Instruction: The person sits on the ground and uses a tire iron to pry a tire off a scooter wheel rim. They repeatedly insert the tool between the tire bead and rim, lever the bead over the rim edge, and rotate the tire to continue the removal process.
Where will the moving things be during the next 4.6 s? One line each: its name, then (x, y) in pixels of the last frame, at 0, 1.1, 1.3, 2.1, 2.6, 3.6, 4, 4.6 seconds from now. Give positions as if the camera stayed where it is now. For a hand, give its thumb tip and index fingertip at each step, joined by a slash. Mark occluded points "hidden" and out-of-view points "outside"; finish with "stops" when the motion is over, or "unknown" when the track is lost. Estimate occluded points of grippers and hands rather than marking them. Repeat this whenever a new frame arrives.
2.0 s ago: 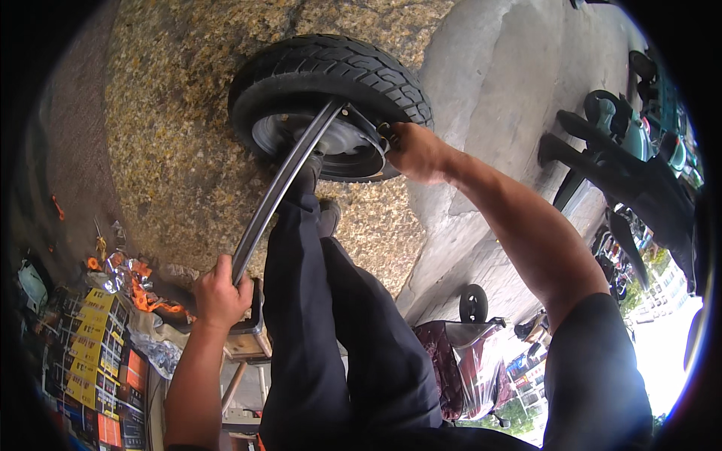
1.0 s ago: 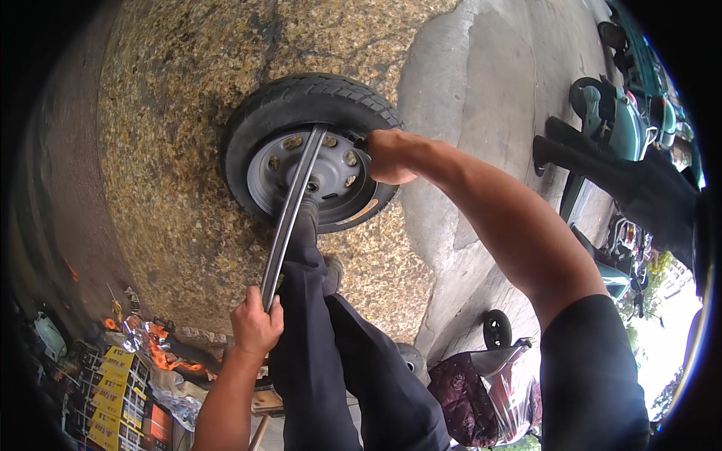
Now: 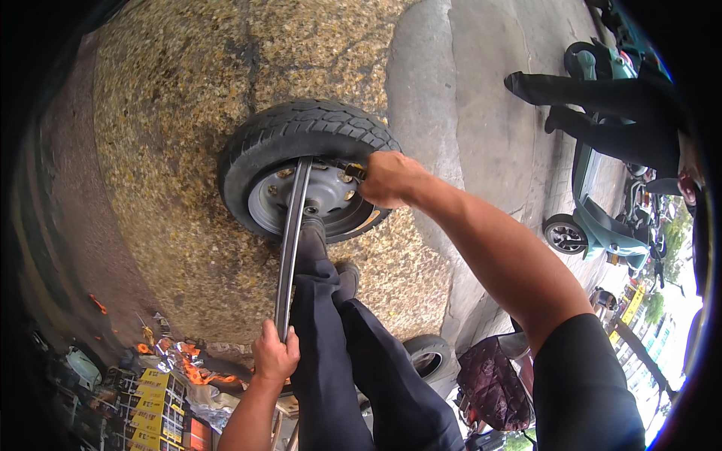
yellow and black pliers: (354, 170) (342, 175) (344, 179) (334, 174) (339, 182) (334, 182) (341, 186) (337, 178)
right hand: (370, 184)/(375, 180) (366, 193)/(366, 191) (369, 194)/(370, 193) (348, 191)/(359, 181) (350, 207)/(357, 207) (357, 212)/(358, 194) (355, 207)/(367, 210) (356, 194)/(365, 194)

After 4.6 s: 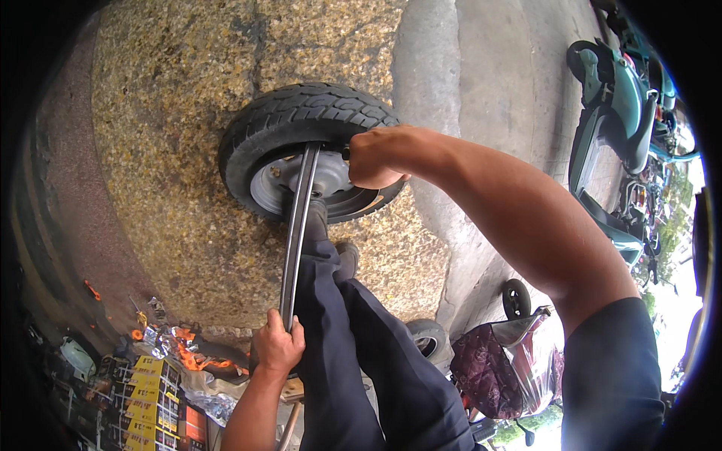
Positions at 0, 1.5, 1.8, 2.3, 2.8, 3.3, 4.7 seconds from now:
yellow and black pliers: (346, 152) (346, 149) (347, 147) (347, 149) (351, 150) (343, 139) (340, 134)
right hand: (366, 168)/(374, 169) (367, 165)/(377, 168) (364, 163)/(375, 169) (363, 163)/(384, 171) (370, 162)/(389, 173) (358, 153)/(374, 160) (360, 138)/(364, 130)

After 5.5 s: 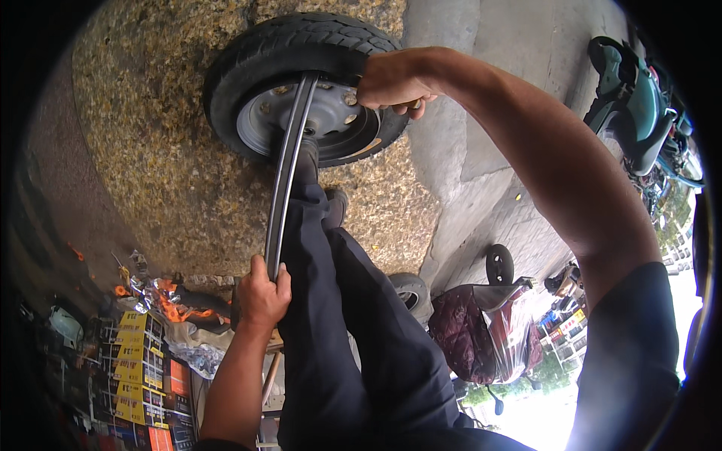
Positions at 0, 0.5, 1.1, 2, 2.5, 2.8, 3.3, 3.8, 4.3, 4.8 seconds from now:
long steel tire iron: (283, 177) (285, 179) (285, 175) (286, 168) (284, 154) (283, 156) (283, 151) (279, 163) (279, 171) (281, 174)
yellow and black pliers: (353, 82) (354, 88) (355, 85) (347, 66) (345, 54) (346, 66) (327, 63) (346, 69) (350, 82) (342, 91)
left hand: (281, 266)/(268, 266) (281, 270)/(267, 272) (283, 267)/(269, 269) (285, 254)/(271, 256) (286, 236)/(270, 239) (283, 240)/(267, 244) (283, 236)/(266, 239) (278, 258)/(262, 264) (278, 271)/(261, 277) (282, 270)/(265, 276)
right hand: (369, 100)/(375, 105) (366, 104)/(377, 111) (370, 103)/(377, 113) (376, 81)/(379, 83) (376, 66)/(379, 68) (361, 79)/(378, 94) (340, 74)/(354, 88) (353, 89)/(374, 94) (358, 103)/(375, 115) (353, 113)/(361, 106)

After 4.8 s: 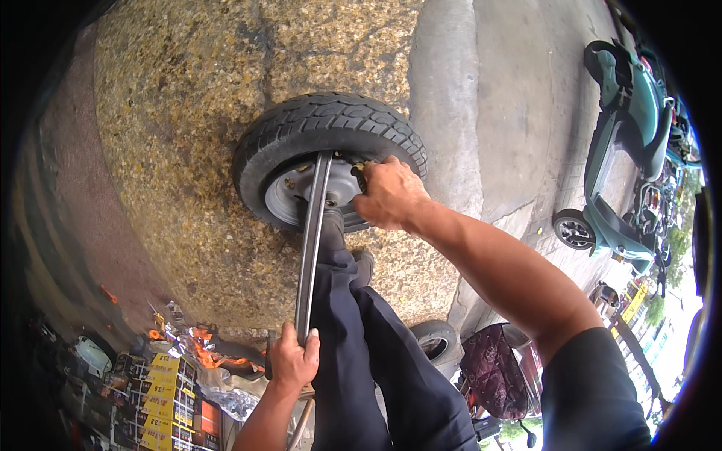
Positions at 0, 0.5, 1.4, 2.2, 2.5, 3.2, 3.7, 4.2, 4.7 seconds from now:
scooter wheel with black tire: (328, 163) (328, 164) (329, 174) (330, 181) (332, 172) (331, 176) (333, 171) (337, 167) (337, 164)
long steel tire iron: (310, 246) (309, 245) (310, 261) (317, 276) (319, 261) (312, 258) (322, 285) (307, 279) (311, 275)
yellow and black pliers: (359, 170) (354, 164) (361, 193) (361, 190) (361, 179) (360, 180) (357, 184) (356, 173) (356, 174)
left hand: (316, 332)/(300, 336) (316, 330)/(301, 336) (310, 350)/(297, 357) (330, 378)/(323, 374) (334, 351)/(321, 356) (328, 259)/(295, 227) (342, 202)/(333, 167) (331, 197)/(327, 162) (335, 195)/(328, 161)
right hand: (371, 192)/(377, 182) (365, 187)/(372, 177) (383, 226)/(382, 203) (381, 224)/(381, 199) (385, 211)/(380, 187) (384, 215)/(383, 201) (378, 217)/(379, 208) (366, 206)/(367, 194) (369, 206)/(369, 191)

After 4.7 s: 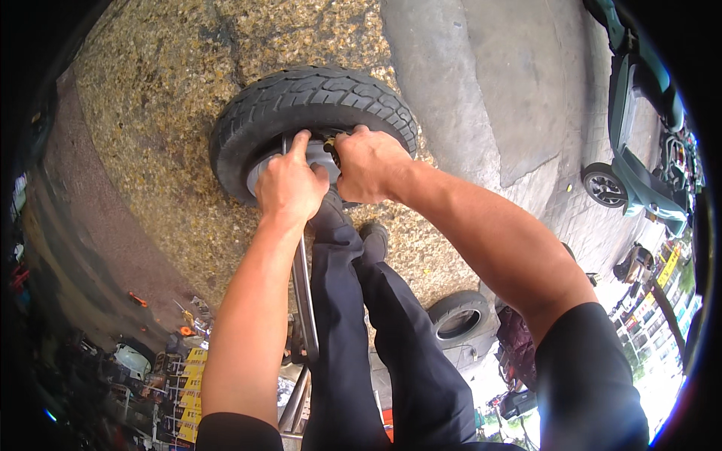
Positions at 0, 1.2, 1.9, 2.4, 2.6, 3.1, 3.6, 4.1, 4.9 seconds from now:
scooter wheel with black tire: (312, 138) (310, 136) (306, 139) (307, 141) (306, 143) (305, 147) stops
long steel tire iron: (301, 257) (305, 243) (307, 238) (311, 242) (311, 245) (312, 253) stops
yellow and black pliers: (332, 144) (327, 135) (331, 138) (332, 144) (336, 148) (345, 156) (354, 159) (353, 156) (338, 156)
left hand: (315, 170)/(304, 137) (305, 149)/(282, 133) (303, 153)/(285, 147) (310, 164)/(288, 154) (312, 169)/(290, 159) (313, 174)/(291, 163) (314, 177)/(293, 165) (313, 173)/(291, 163) (312, 171)/(289, 163)
right hand: (349, 176)/(351, 159) (359, 162)/(362, 163) (341, 166)/(359, 159) (346, 166)/(368, 168) (359, 177)/(371, 176) (364, 182)/(383, 185) (378, 184)/(394, 187) (376, 181)/(393, 184) (351, 176)/(365, 179)

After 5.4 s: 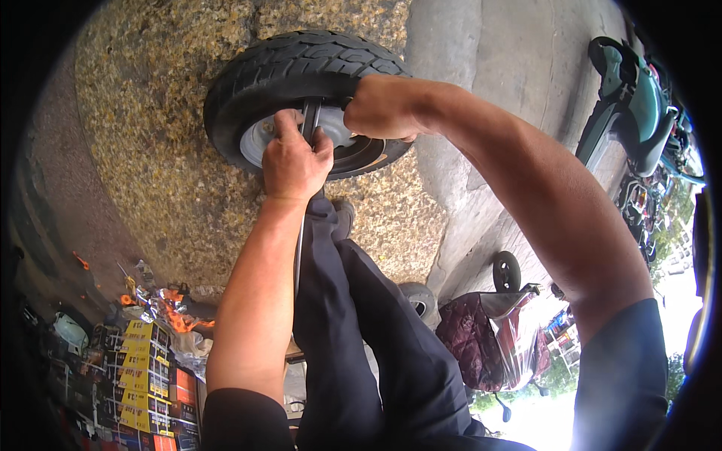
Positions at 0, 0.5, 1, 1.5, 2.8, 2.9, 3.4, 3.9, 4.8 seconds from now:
long steel tire iron: (302, 220) (305, 222) (307, 222) (305, 227) (304, 222) (305, 222) (313, 127) (305, 222) (299, 218)
yellow and black pliers: (346, 105) (346, 112) (350, 114) (341, 113) (351, 128) (347, 127) (344, 122) (364, 137) (351, 131)
right hand: (356, 118)/(380, 135) (362, 123)/(377, 129) (341, 135)/(366, 128) (353, 129)/(373, 137) (365, 159)/(381, 163) (341, 152)/(371, 162) (351, 159)/(371, 153) (381, 175)/(389, 173) (364, 164)/(375, 167)

